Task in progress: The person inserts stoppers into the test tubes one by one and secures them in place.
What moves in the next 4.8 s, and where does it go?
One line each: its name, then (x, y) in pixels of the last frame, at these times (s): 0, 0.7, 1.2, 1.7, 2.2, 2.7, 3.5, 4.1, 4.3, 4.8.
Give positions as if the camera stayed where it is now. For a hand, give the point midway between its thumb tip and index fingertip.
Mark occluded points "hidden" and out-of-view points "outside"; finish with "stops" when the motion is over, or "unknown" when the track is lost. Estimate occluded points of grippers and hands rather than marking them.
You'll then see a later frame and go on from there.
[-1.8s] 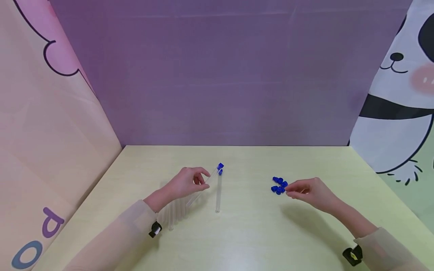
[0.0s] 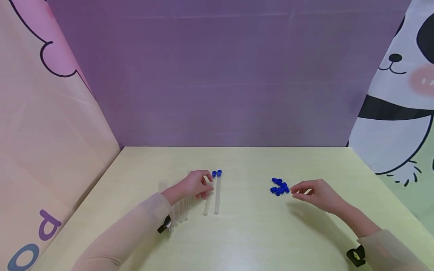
left hand: (208, 185) (198, 184) (192, 186) (186, 189) (184, 192) (181, 192) (180, 192) (182, 185) (183, 182) (185, 181)
right hand: (285, 192) (273, 188) (272, 186) (271, 188) (270, 191) (270, 195) (274, 191) (277, 190) (278, 191) (282, 193)

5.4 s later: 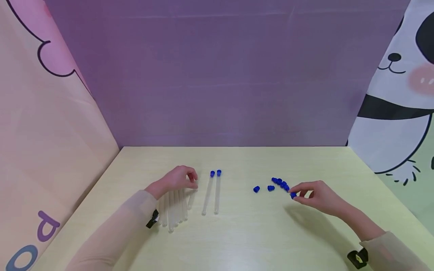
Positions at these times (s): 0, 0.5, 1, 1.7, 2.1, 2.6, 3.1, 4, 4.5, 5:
clear test tube: (193, 190) (196, 190) (194, 191) (198, 176) (201, 174) (213, 179) (222, 180) (230, 182) (233, 182) (234, 183)
blue stopper: (293, 195) (294, 195) (294, 195) (293, 183) (287, 180) (275, 176) (266, 174) (257, 179) stops
left hand: (192, 183) (194, 182) (196, 186) (197, 176) (200, 175) (210, 180) (217, 184) (224, 186) (227, 187) (229, 188)
right hand: (284, 194) (285, 195) (285, 195) (282, 184) (278, 181) (267, 177) (260, 176) (250, 181) stops

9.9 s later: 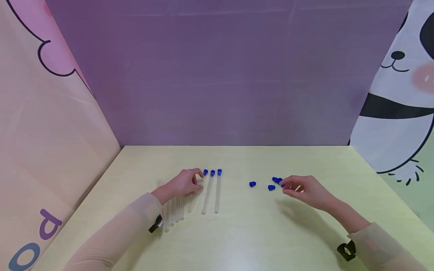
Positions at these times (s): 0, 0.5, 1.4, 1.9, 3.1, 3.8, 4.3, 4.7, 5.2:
blue stopper: (252, 184) (252, 184) (252, 184) (252, 184) (252, 185) (253, 186) (258, 184) (267, 183) (275, 188)
left hand: (199, 182) (202, 184) (194, 184) (187, 186) (173, 192) (172, 192) (175, 191) (176, 187) (179, 189)
right hand: (275, 188) (272, 187) (256, 181) (250, 180) (244, 186) (245, 186) (250, 185) (259, 184) (266, 188)

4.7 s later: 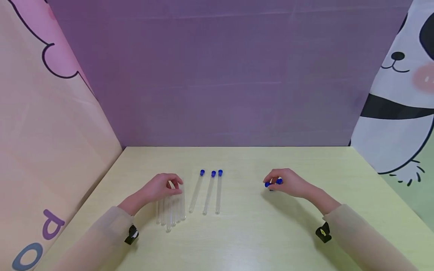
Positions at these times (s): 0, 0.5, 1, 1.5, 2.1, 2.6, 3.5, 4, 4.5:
blue stopper: (267, 184) (275, 188) (281, 191) (283, 191) (285, 191) (287, 187) (281, 187) (275, 180) (264, 177)
clear test tube: (183, 199) (183, 200) (185, 199) (186, 197) (186, 195) (187, 183) (205, 187) (213, 186) (220, 186)
left hand: (177, 187) (180, 189) (184, 189) (185, 188) (186, 189) (187, 179) (204, 186) (210, 187) (218, 188)
right hand: (259, 184) (266, 189) (272, 191) (275, 191) (276, 191) (277, 187) (273, 187) (267, 182) (257, 180)

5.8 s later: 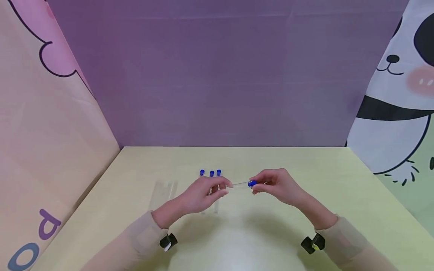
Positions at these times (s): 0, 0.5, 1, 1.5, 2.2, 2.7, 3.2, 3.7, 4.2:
blue stopper: (252, 184) (256, 186) (256, 189) (252, 186) (232, 177) (217, 171) (208, 168) (202, 170) (197, 172)
clear test tube: (229, 186) (233, 189) (233, 191) (228, 188) (212, 188) (197, 184) (189, 184) (184, 191) (183, 194)
left hand: (224, 189) (228, 192) (228, 194) (224, 191) (208, 189) (195, 183) (191, 180) (187, 182) (186, 182)
right hand: (246, 185) (248, 188) (246, 189) (245, 187) (254, 189) (263, 190) (269, 188) (277, 189) (282, 189)

